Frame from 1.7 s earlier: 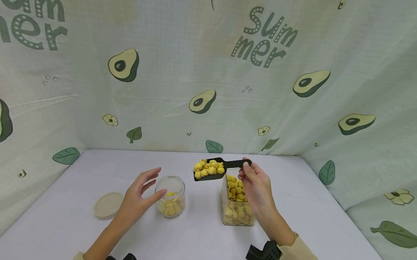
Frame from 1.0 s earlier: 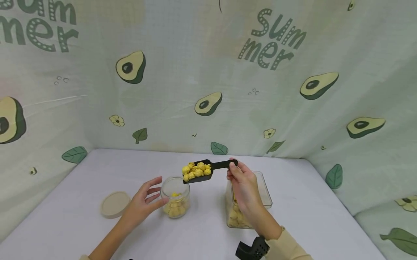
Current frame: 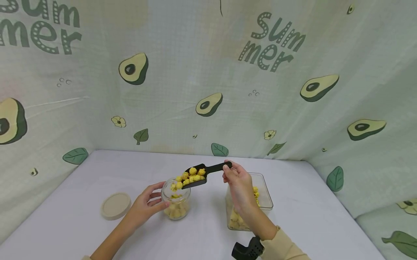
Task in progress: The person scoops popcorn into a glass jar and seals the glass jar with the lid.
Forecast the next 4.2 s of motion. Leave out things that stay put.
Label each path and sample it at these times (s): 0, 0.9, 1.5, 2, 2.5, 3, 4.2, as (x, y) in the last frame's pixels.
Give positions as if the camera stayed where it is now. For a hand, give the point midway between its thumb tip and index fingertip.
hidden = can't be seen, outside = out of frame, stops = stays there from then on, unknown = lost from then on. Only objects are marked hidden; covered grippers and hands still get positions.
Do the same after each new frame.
black plastic scoop: (203, 173) (198, 173) (201, 172) (218, 169) (235, 168) (255, 168) (262, 180)
left hand: (167, 195) (167, 194) (167, 194) (166, 193) (173, 188) (204, 194) (233, 194)
right hand: (226, 165) (217, 164) (224, 162) (245, 161) (267, 162) (288, 165) (270, 171)

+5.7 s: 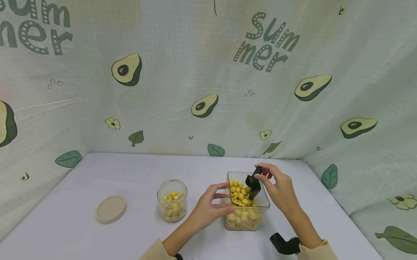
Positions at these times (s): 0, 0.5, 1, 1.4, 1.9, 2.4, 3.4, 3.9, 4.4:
black plastic scoop: (254, 183) (252, 184) (253, 187) (252, 190) (251, 191) (251, 192) (248, 189) (250, 188) (252, 188)
right hand: (259, 174) (260, 172) (265, 174) (268, 177) (266, 180) (272, 184) (272, 185) (275, 184) (277, 185)

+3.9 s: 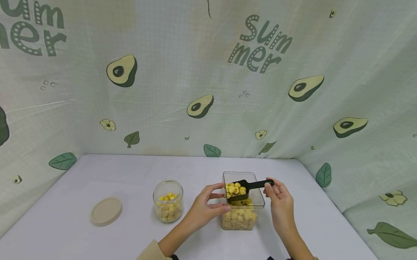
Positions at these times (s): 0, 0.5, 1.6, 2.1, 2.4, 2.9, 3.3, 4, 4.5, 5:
black plastic scoop: (245, 188) (247, 187) (251, 179) (247, 176) (242, 174) (231, 171) (223, 171) (207, 173) (200, 173) (197, 174)
left hand: (229, 198) (229, 198) (229, 198) (226, 197) (220, 195) (201, 190) (178, 187) (151, 195) (155, 198) (158, 198)
right hand: (270, 183) (272, 184) (278, 179) (274, 176) (269, 174) (258, 171) (250, 171) (232, 171) (224, 169) (220, 168)

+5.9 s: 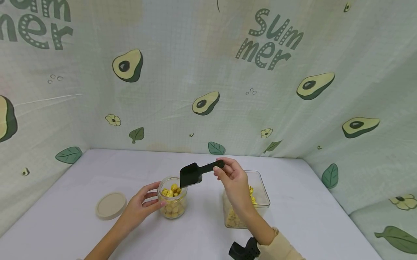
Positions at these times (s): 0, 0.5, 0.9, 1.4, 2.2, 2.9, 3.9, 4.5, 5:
black plastic scoop: (197, 173) (194, 173) (198, 172) (209, 168) (232, 165) (255, 169) (258, 187) (258, 194) (256, 198)
left hand: (163, 195) (162, 195) (162, 194) (161, 194) (174, 185) (212, 191) (232, 196) stops
right hand: (216, 165) (212, 167) (217, 165) (234, 162) (264, 160) (287, 162) (263, 171) (256, 175) (257, 186)

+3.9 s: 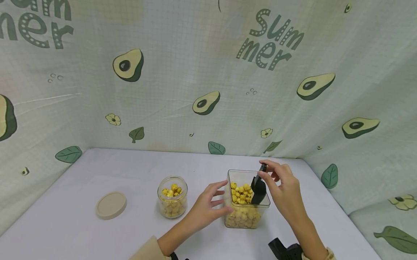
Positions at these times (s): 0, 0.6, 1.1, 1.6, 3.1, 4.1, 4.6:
black plastic scoop: (259, 187) (258, 194) (256, 198) (256, 197) (252, 198) (252, 192) (252, 190)
right hand: (263, 171) (257, 175) (257, 186) (259, 187) (273, 189) (278, 188) (278, 186)

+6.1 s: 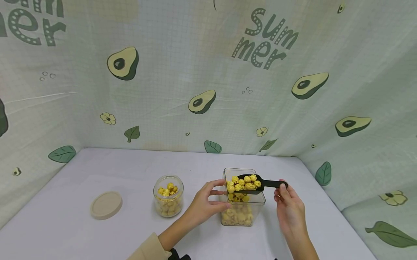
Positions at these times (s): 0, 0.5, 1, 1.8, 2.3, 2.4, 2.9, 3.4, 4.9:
black plastic scoop: (257, 183) (258, 182) (260, 181) (255, 173) (248, 169) (246, 169) (237, 167) (222, 168) (201, 171)
left hand: (230, 195) (230, 195) (230, 195) (229, 195) (222, 191) (219, 189) (198, 180) (174, 178) (159, 193)
right hand: (284, 184) (285, 183) (287, 182) (284, 174) (276, 170) (275, 169) (265, 167) (250, 166) (226, 167)

